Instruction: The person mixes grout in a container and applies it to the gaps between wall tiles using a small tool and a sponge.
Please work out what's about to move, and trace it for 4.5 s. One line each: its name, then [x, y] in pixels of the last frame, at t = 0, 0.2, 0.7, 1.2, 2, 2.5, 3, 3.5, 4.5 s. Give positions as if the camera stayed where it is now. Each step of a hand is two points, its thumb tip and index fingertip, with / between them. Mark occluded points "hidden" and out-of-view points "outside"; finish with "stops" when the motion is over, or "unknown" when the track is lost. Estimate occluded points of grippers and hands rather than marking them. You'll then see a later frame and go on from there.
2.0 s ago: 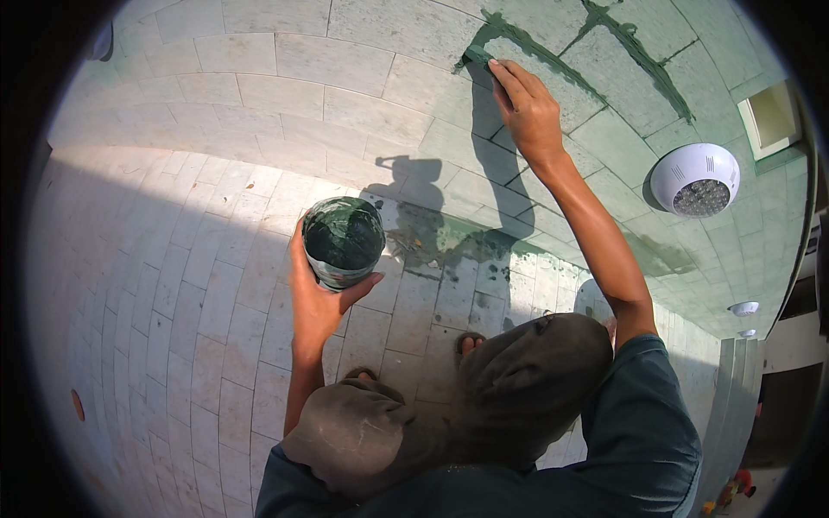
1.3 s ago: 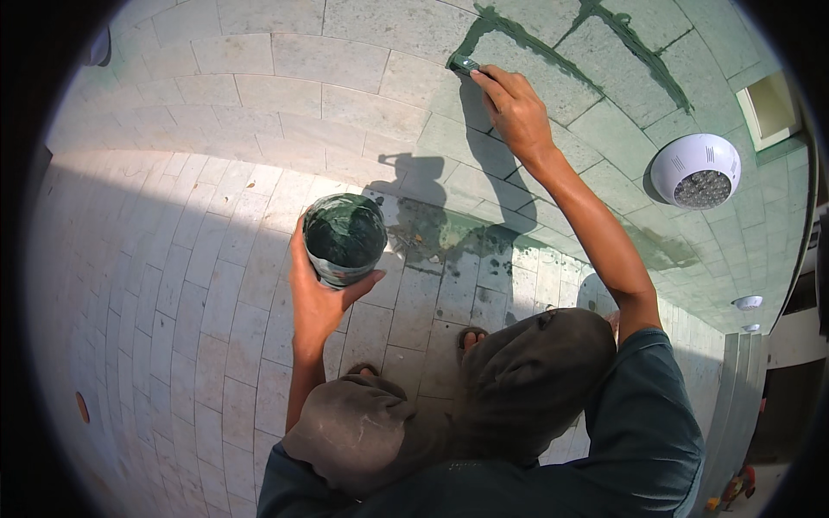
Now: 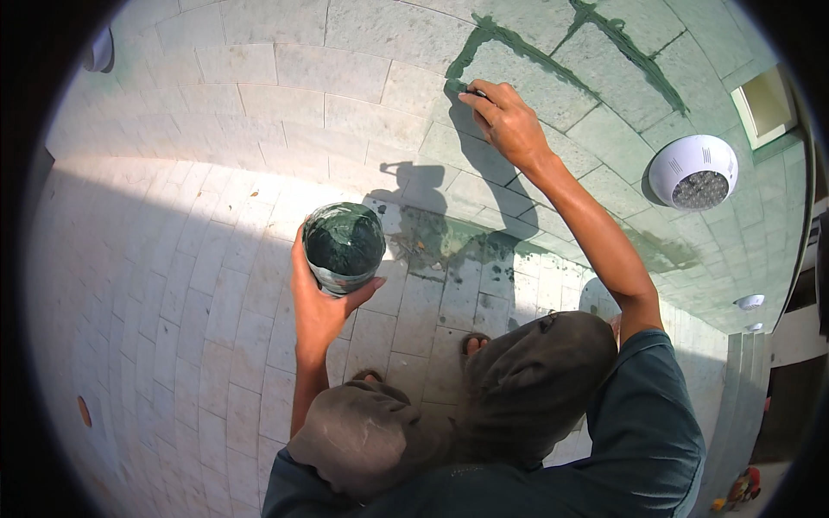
plastic cup of green grout: [345, 247] [338, 245] [341, 246] [354, 243] [363, 124] [376, 195] [403, 121] outside [498, 101]
small grout spreader tool: [464, 88] [482, 67] [461, 191] [460, 215] [444, 299] [445, 284] [478, 206] [605, 131] [571, 85]
left hand: [379, 281]/[313, 219] [378, 280]/[311, 222] [378, 282]/[321, 229] [385, 282]/[333, 218] [411, 192]/[341, 96] [416, 259]/[358, 167] [450, 217]/[387, 83] [601, 124]/outside [468, 176]/[502, 43]
right hand: [477, 111]/[467, 96] [485, 96]/[477, 79] [455, 195]/[452, 182] [475, 222]/[465, 211] [460, 294]/[439, 284] [462, 282]/[444, 274] [505, 205]/[482, 193] [640, 154]/[603, 117] [602, 112]/[576, 70]

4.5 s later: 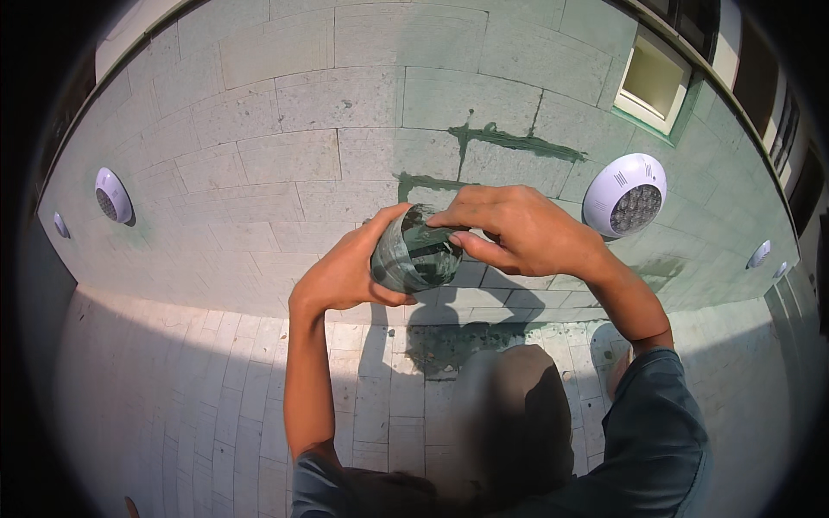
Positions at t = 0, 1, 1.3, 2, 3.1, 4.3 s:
plastic cup of green grout: [414, 249] [383, 255] [388, 258] [381, 242] [351, 228] hidden
small grout spreader tool: [438, 231] [395, 254] [403, 259] [395, 243] [422, 143] outside
left hand: [410, 305]/[406, 204] [388, 303]/[386, 211] [393, 304]/[390, 213] [390, 291]/[374, 197] [368, 283]/[332, 190] unknown
right hand: [464, 237]/[439, 217] [412, 265]/[398, 250] [414, 271]/[399, 260] [412, 242]/[396, 221] [455, 149]/[429, 136] outside

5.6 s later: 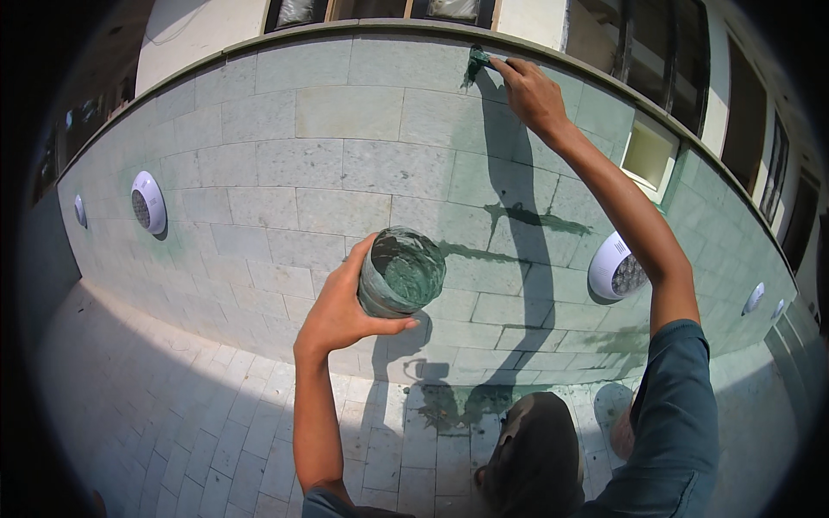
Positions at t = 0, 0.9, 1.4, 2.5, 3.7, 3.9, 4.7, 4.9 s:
small grout spreader tool: [484, 60] [483, 59] [479, 58] [477, 77] [480, 76] [477, 105] [493, 81] [491, 97]
right hand: [510, 82]/[492, 61] [495, 80]/[485, 62] [490, 81]/[485, 62] [488, 93]/[483, 74] [495, 96]/[484, 78] [495, 123]/[480, 104] [513, 100]/[503, 80] [512, 111]/[493, 98]

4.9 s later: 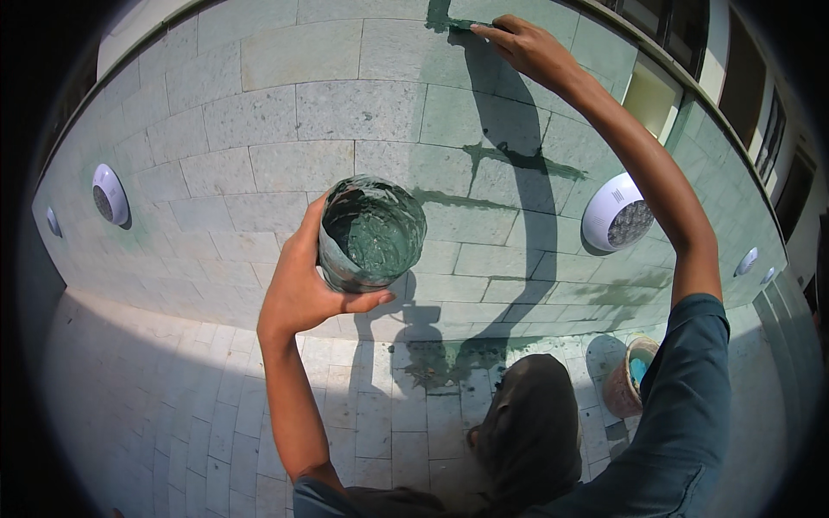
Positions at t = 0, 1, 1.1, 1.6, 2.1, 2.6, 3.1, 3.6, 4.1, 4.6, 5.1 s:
plastic cup of green grout: [372, 233] [365, 234] [365, 234] [367, 233] [367, 234] [358, 234] [361, 235] [363, 234] [354, 233] stops
small grout spreader tool: [468, 26] [504, 23] [477, 17] [505, 37] [468, 26] [515, 34] [503, 33] [488, 21] [519, 40] [491, 32] [497, 20]
right hand: [493, 41]/[470, 27] [526, 44]/[509, 20] [509, 40]/[492, 16] [533, 53]/[511, 37] [489, 39]/[476, 23] [527, 41]/[520, 27] [517, 29]/[518, 28] [509, 41]/[499, 20] [545, 60]/[528, 37] [528, 49]/[498, 31] [525, 41]/[505, 21]

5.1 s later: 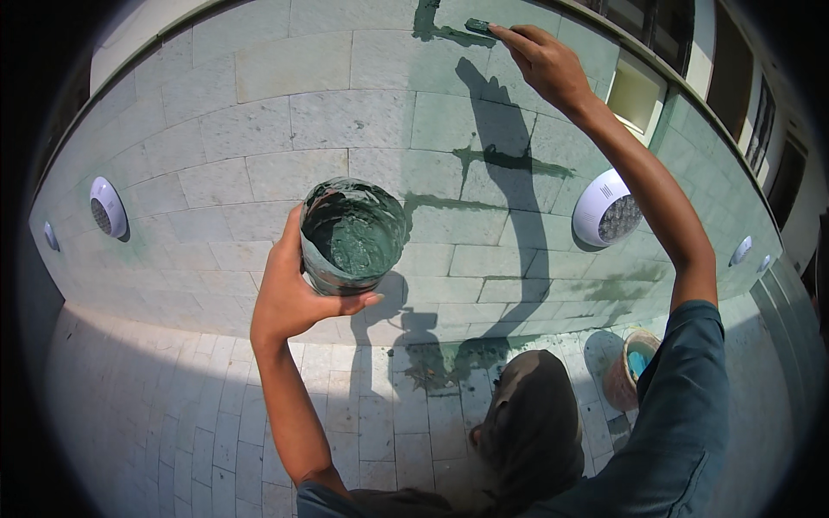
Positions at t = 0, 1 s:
small grout spreader tool: [482, 27] [444, 30]
right hand: [509, 46]/[489, 28] [475, 40]/[440, 27]

